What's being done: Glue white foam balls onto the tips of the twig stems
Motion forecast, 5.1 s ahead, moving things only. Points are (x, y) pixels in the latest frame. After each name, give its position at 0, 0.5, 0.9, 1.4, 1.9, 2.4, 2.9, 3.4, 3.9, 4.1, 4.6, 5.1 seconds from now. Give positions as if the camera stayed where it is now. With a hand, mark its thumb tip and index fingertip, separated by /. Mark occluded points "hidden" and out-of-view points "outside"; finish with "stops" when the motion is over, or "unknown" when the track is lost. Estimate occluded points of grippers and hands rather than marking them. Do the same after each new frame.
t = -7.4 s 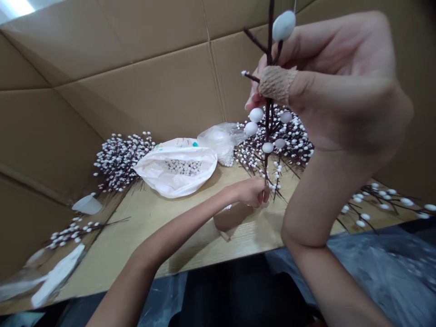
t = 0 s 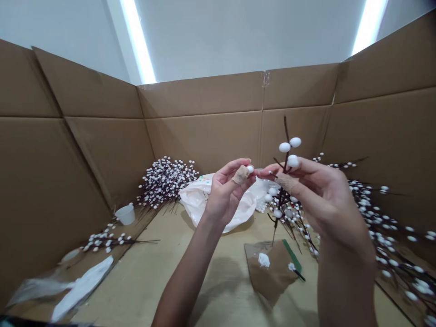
brown twig stem with white balls: (283, 180) (264, 174) (262, 173) (263, 174) (264, 174) (266, 173) (260, 170) (260, 171) (259, 169) (256, 166) (246, 177) (244, 180)
white foam ball: (250, 169) (245, 168) (246, 167) (248, 171) (250, 173) (253, 172) (247, 169) (245, 168) (246, 168) (244, 167) (236, 165) (237, 164)
left hand: (250, 170)/(248, 164) (245, 167)/(245, 164) (245, 166)/(246, 165) (247, 170)/(249, 168) (250, 173)/(251, 170) (253, 175)/(252, 170) (247, 172)/(244, 165) (245, 170)/(242, 167) (248, 170)/(245, 167) (246, 168)/(243, 165) (236, 165)/(235, 162) (236, 169)/(237, 159)
right hand: (278, 175)/(271, 175) (257, 177)/(253, 171) (256, 177)/(253, 175) (257, 178)/(254, 178) (258, 176)/(256, 179) (260, 175)/(257, 177) (256, 173)/(253, 173) (254, 172)/(251, 172) (254, 172)/(250, 170) (251, 170)/(250, 170) (242, 174)/(243, 172) (242, 172)/(245, 171)

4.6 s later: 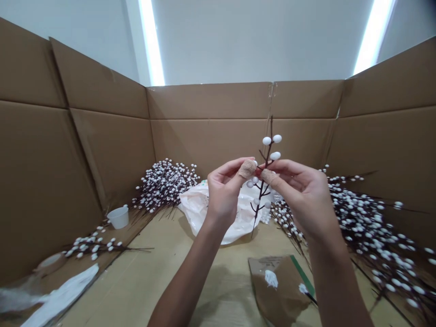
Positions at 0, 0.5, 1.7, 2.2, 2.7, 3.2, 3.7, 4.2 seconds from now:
brown twig stem with white balls: (264, 177) (260, 181) (257, 175) (255, 173) (250, 170) (251, 171) (252, 172) hidden
white foam ball: (254, 163) (252, 164) (252, 154) (248, 153) (243, 149) (244, 150) (245, 151) hidden
left hand: (254, 163)/(252, 160) (252, 168)/(252, 160) (257, 230)/(259, 225) (255, 227)/(258, 222) stops
right hand: (260, 173)/(261, 172) (258, 172)/(260, 172) (289, 150)/(277, 155) (290, 150)/(275, 158) (286, 153)/(271, 161) (280, 157)/(270, 162) (273, 162)/(267, 165) (271, 164)/(267, 166)

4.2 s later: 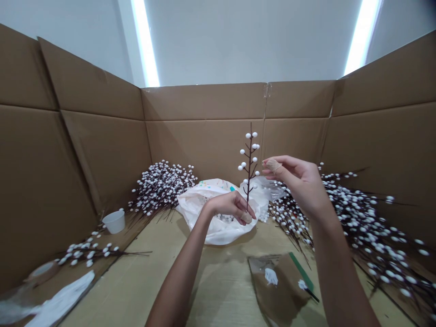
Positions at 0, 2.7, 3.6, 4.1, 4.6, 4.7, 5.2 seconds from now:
brown twig stem with white balls: hidden (229, 210) (236, 210) (236, 209) (235, 219) (235, 218) (237, 215)
small black glue applicator stick: (311, 294) (311, 294) (315, 287) (317, 274) (271, 226) (258, 219) (248, 231)
right hand: (268, 163)/(264, 165) outside/(362, 207) (319, 295)/(316, 292) (322, 279)/(321, 279) (274, 229)/(272, 226) (260, 222)/(260, 222) (254, 236)/(249, 232)

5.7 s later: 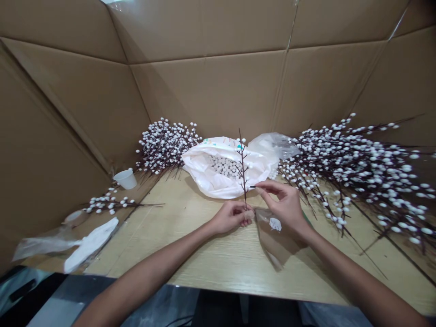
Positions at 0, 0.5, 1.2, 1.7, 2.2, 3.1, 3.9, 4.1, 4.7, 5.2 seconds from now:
brown twig stem with white balls: (243, 171) (243, 170) (242, 170) (244, 170) (244, 170) (249, 171) (255, 171) stops
small black glue applicator stick: (253, 186) (255, 186) (259, 182) (252, 189) (254, 187) (278, 167) (272, 169) stops
right hand: (259, 190)/(255, 187) (260, 190)/(256, 187) (262, 187)/(261, 184) (258, 192)/(254, 190) (259, 192)/(255, 188) (280, 169)/(282, 169) (276, 173)/(276, 171) stops

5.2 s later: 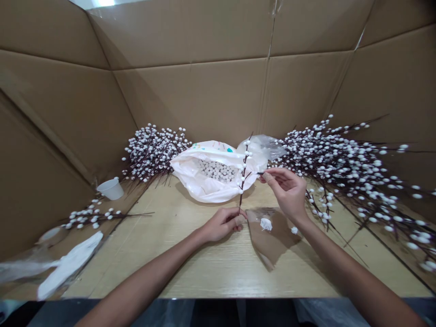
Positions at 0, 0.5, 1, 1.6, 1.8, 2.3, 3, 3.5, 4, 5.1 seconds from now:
brown twig stem with white balls: (244, 174) (244, 174) (245, 173) (245, 171) (245, 171) (248, 173) (251, 174) (258, 176) stops
small black glue applicator stick: (261, 173) (261, 171) (262, 169) (264, 170) (282, 158) (288, 155) (291, 155) (285, 156) stops
right hand: (264, 175)/(265, 174) (265, 174)/(266, 173) (266, 173)/(267, 171) (269, 172)/(269, 170) (286, 162)/(288, 160) (292, 159)/(294, 157) (295, 159)/(295, 156) (290, 164)/(290, 158) stops

